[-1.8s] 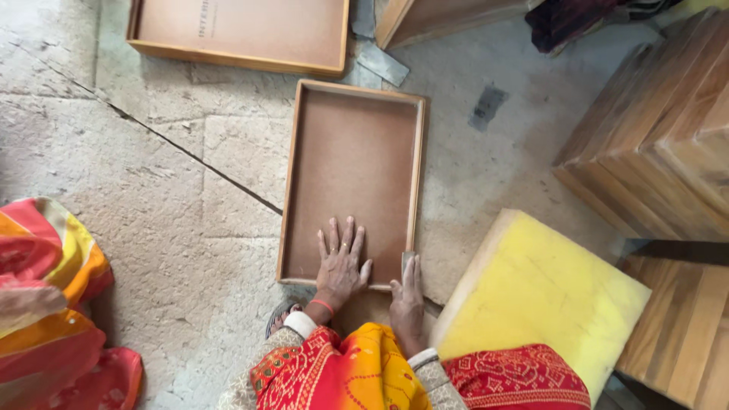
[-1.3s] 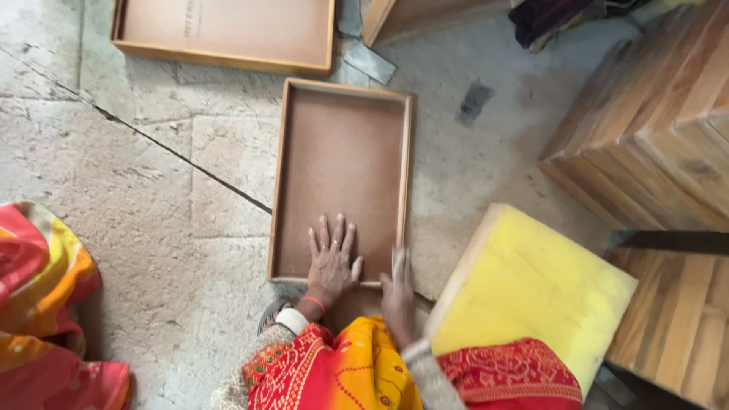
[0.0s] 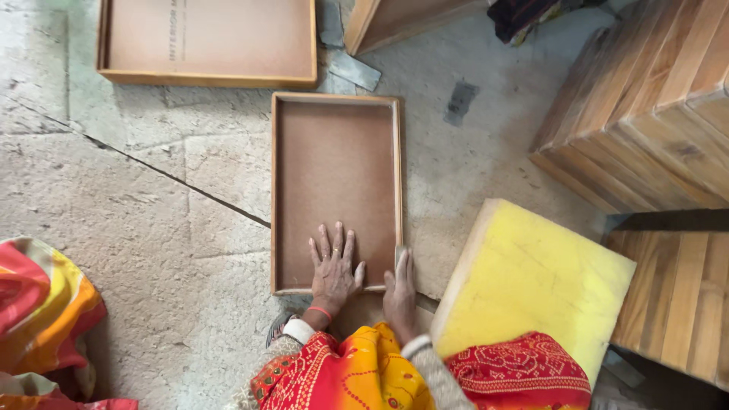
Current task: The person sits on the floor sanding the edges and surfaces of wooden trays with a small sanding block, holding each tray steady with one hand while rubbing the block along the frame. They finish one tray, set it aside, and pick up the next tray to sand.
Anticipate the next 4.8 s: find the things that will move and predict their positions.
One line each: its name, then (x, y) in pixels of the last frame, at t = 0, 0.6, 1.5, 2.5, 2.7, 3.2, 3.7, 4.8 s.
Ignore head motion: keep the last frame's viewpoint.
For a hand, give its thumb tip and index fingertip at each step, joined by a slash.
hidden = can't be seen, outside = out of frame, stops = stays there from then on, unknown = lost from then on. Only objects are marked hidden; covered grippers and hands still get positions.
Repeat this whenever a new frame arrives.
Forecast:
wooden tray with dark brown base: (337, 194) (337, 194) (284, 191) (283, 207) (281, 209) (307, 236) stops
small gray sanding block: (401, 259) (402, 277) (387, 196) (374, 223) (390, 163) (414, 162) (414, 172) (363, 186)
left hand: (362, 264)/(349, 230) (291, 215)/(252, 189) (343, 298)/(311, 260) (346, 311)/(364, 288) (349, 304)/(364, 287) (394, 318)/(410, 281) (339, 274)/(329, 243) (344, 271)/(336, 239)
right hand: (387, 272)/(407, 249) (382, 286)/(409, 270) (371, 213)/(395, 186) (364, 221)/(395, 193) (373, 168)/(400, 138) (399, 165)/(420, 149) (414, 185)/(416, 160) (343, 181)/(345, 150)

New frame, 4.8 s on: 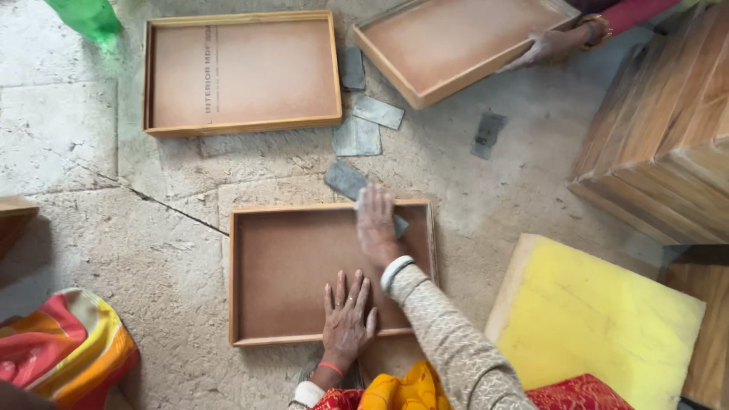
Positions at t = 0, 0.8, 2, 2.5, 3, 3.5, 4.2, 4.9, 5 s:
wooden tray with dark brown base: (333, 272) (334, 271) (330, 267) (330, 265) (328, 265) (328, 265) (325, 263) (328, 254) (340, 252)
small gray sanding block: (391, 221) (455, 223) (430, 265) (425, 246) (431, 238) (427, 225) (428, 245) (478, 299) (497, 297)
left hand: (375, 311)/(365, 278) (373, 309)/(366, 278) (371, 309)/(364, 276) (369, 308)/(364, 274) (370, 304)/(364, 272) (369, 305)/(362, 274) (367, 306)/(360, 273) (299, 328)/(294, 320) (324, 329)/(318, 317)
right hand: (371, 216)/(371, 186) (417, 202)/(428, 178) (431, 298)/(439, 274) (430, 280)/(434, 258) (433, 266)/(436, 249) (426, 255)/(432, 236) (427, 278)/(433, 258) (483, 320)/(478, 311) (495, 311)/(491, 306)

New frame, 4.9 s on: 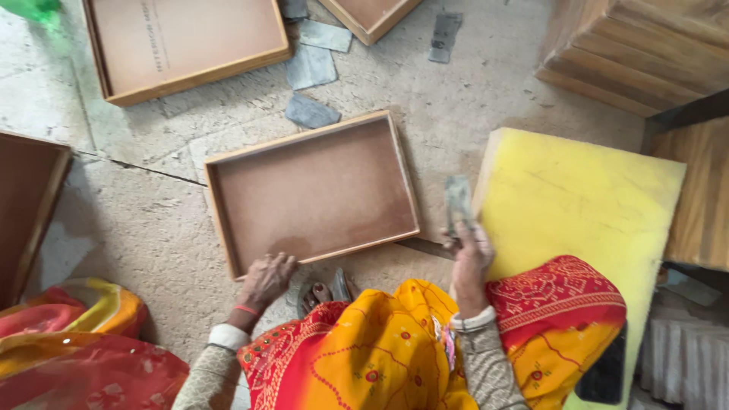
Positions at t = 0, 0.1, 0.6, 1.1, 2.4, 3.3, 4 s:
wooden tray with dark brown base: (312, 194) (322, 188) (348, 164) (374, 192) (373, 197) (372, 192) (370, 191)
small gray sanding block: (458, 205) (474, 199) (449, 170) (445, 158) (455, 129) (402, 98) (452, 117)
left hand: (297, 264)/(292, 259) (319, 261)/(313, 252) (381, 227)/(374, 228) (435, 241)/(426, 240) (352, 214)/(323, 194) (384, 212)/(364, 185) (386, 207)/(366, 180)
right hand: (463, 224)/(460, 218) (474, 212)/(471, 209) (453, 179)/(457, 174) (431, 176)/(451, 144) (428, 163)/(450, 128) (383, 124)/(399, 87) (428, 148)/(453, 108)

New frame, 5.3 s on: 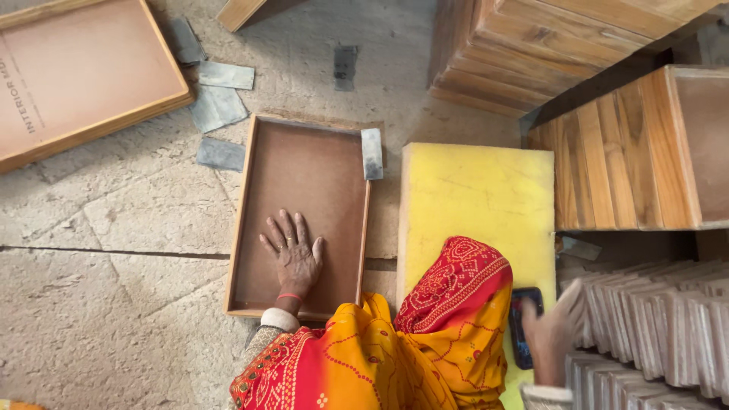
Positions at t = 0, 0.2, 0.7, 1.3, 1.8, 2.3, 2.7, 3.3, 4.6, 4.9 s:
wooden tray with dark brown base: (302, 219) (302, 221) (292, 222) (285, 214) (283, 212) (299, 219) (303, 220) (313, 214) (313, 222) (314, 214)
small gray sanding block: (371, 154) (371, 154) (363, 190) (350, 249) (353, 255) (359, 255) (370, 162) (371, 236) (370, 227) (371, 163)
left hand: (323, 234)/(297, 209) (325, 238)/(299, 210) (320, 249)/(294, 222) (317, 250)/(289, 220) (318, 250)/(292, 220) (325, 251)/(301, 220) (329, 242)/(303, 211) (337, 240)/(308, 213) (337, 247)/(307, 220) (336, 247)/(307, 219)
right hand: (522, 300)/(581, 279) (437, 213)/(457, 186) (356, 231)/(369, 206) (336, 274)/(353, 246) (332, 284)/(354, 250) (339, 290)/(358, 254) (350, 189)/(371, 158) (358, 261)/(376, 229) (351, 256)/(373, 225) (356, 194)/(372, 162)

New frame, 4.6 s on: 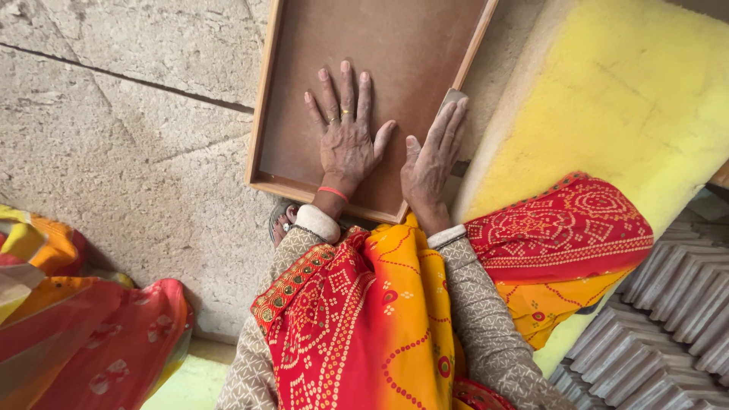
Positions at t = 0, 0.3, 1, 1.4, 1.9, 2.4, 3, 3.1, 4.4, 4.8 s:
wooden tray with dark brown base: (370, 77) (374, 65) (369, 64) (367, 67) (360, 69) stops
small gray sanding block: (451, 109) outside outside outside outside outside outside outside (446, 91) outside
left hand: (394, 120)/(362, 72) (393, 119)/(362, 70) (401, 112)/(373, 62) (402, 109)/(371, 58) (399, 106)/(368, 55) (398, 108)/(369, 58) (398, 108)/(368, 59) (397, 108)/(367, 59) (390, 116)/(367, 65) (387, 113)/(365, 64)
right hand: (409, 137)/(453, 104) (440, 45)/outside (492, 21)/outside outside (515, 21)/outside (527, 2)/outside (537, 0)/outside (521, 27)/outside (416, 124)/(455, 83) (442, 11)/outside

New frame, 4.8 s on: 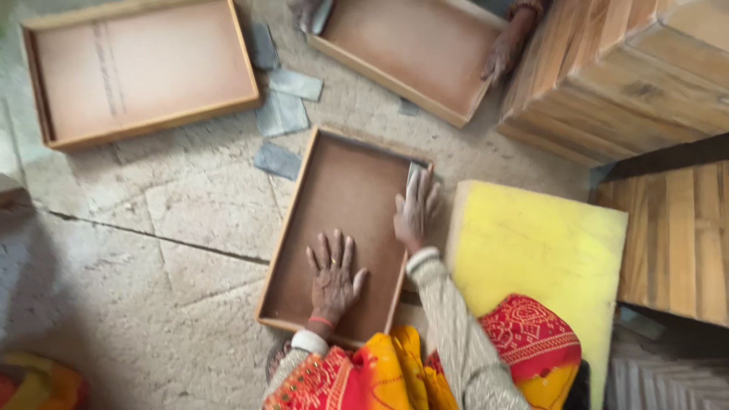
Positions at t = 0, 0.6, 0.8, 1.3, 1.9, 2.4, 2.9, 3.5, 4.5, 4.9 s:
small gray sanding block: (415, 180) (433, 179) (420, 224) (429, 176) (404, 265) (417, 273) (421, 261) (411, 271) (437, 165) (406, 287)
right hand: (398, 204)/(417, 178) (411, 188)/(441, 166) (398, 235)/(427, 212) (402, 188)/(434, 161) (408, 254)/(418, 244) (418, 258)/(417, 265) (422, 244)/(424, 247) (408, 268)/(413, 267) (429, 164)/(434, 159) (403, 285)/(409, 282)

